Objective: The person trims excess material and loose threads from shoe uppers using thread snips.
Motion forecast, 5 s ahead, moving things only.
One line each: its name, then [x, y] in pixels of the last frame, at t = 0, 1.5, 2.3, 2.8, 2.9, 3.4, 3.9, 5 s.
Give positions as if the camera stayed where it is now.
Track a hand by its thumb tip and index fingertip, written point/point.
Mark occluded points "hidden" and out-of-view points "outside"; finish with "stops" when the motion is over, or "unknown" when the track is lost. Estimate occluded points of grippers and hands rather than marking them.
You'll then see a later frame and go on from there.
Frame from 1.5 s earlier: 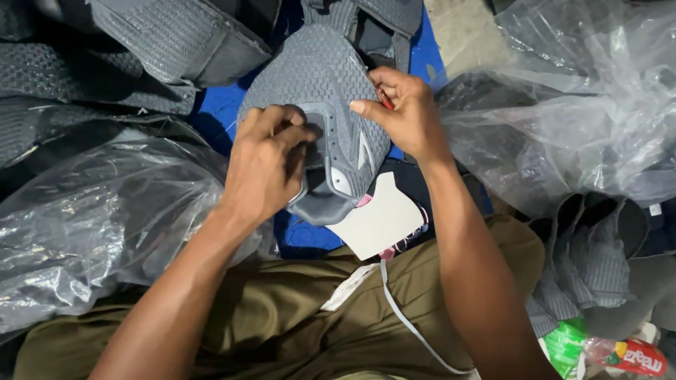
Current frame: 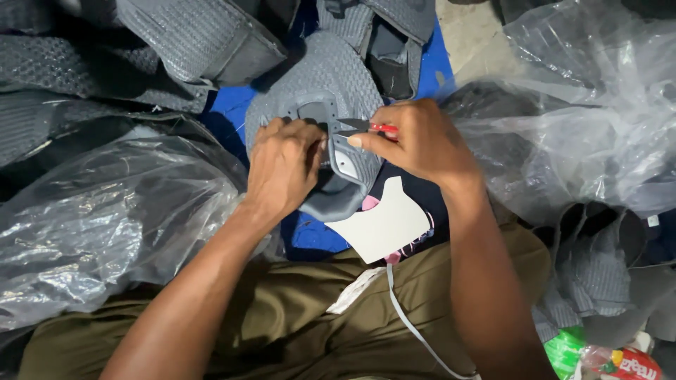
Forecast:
grey knit shoe upper: [320, 111] [318, 108] [319, 105] [319, 108] [319, 109] [324, 112] [330, 142] [261, 35]
red-handled thread snips: [372, 129] [357, 134] [356, 126] [359, 127] [355, 130] [370, 125] [439, 116] [366, 127]
left hand: [318, 149]/[321, 138] [320, 151]/[313, 145] [310, 134]/[309, 130] [260, 118]/[256, 95] [268, 122]/[261, 96] [302, 130]/[300, 125] [284, 233]/[303, 179] [279, 116]/[276, 92]
right hand: [353, 141]/[388, 137] [348, 148]/[368, 135] [340, 135]/[369, 129] [340, 138]/[354, 118] [335, 144]/[349, 118] [349, 135]/[369, 121] [459, 129]/[426, 124] [346, 135]/[363, 130]

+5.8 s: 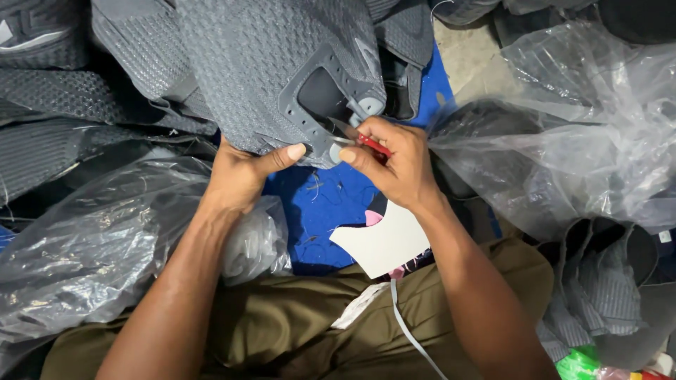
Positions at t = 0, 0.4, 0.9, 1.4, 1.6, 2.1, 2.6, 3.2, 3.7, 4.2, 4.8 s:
red-handled thread snips: [362, 140] [364, 144] [359, 145] [355, 144] [355, 144] [357, 135] [356, 143] [357, 144] [358, 141] [355, 141] [379, 129]
left hand: [301, 154]/[285, 110] [301, 154]/[284, 111] [307, 158]/[288, 114] [303, 160]/[290, 115] [302, 159]/[289, 114] [304, 157]/[295, 115] [305, 158]/[295, 118] [306, 159]/[295, 117] [303, 154]/[291, 116] [305, 157]/[297, 120] [301, 156]/[290, 113]
right hand: [341, 151]/[361, 144] [345, 155]/[364, 150] [335, 157]/[364, 150] [332, 155]/[361, 150] [333, 152]/[358, 147] [347, 143]/[360, 141] [332, 154]/[359, 145] [334, 148]/[357, 147] [336, 152]/[364, 150] [331, 152]/[359, 146] [358, 134]/[370, 125]

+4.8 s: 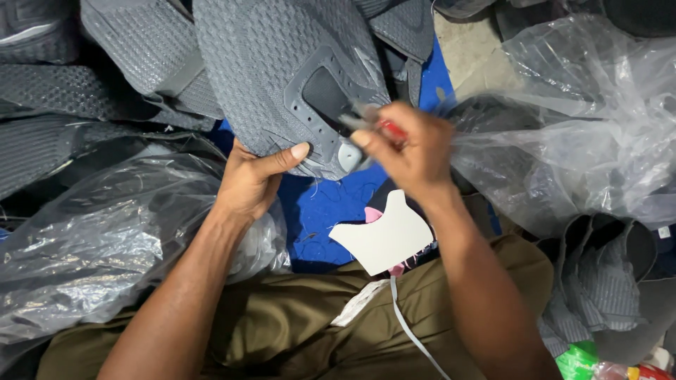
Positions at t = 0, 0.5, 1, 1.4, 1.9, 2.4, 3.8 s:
grey knit shoe upper: [293, 71] [297, 74] [296, 76] [296, 76] [298, 76] [306, 81] [312, 87]
red-handled thread snips: [380, 126] [403, 115] [390, 117] [390, 121] [353, 129] [365, 149] [358, 159]
left hand: [302, 153]/[291, 110] [295, 151]/[286, 103] [296, 152]/[283, 103] [295, 152]/[282, 102] [306, 151]/[299, 126] [309, 150]/[303, 133] [312, 148]/[305, 132]
right hand: [359, 131]/[371, 122] [381, 121]/[404, 118] [367, 130]/[395, 114] [370, 119]/[391, 126] [357, 131]/[364, 156] [364, 126]/[355, 161] [357, 134]/[346, 166]

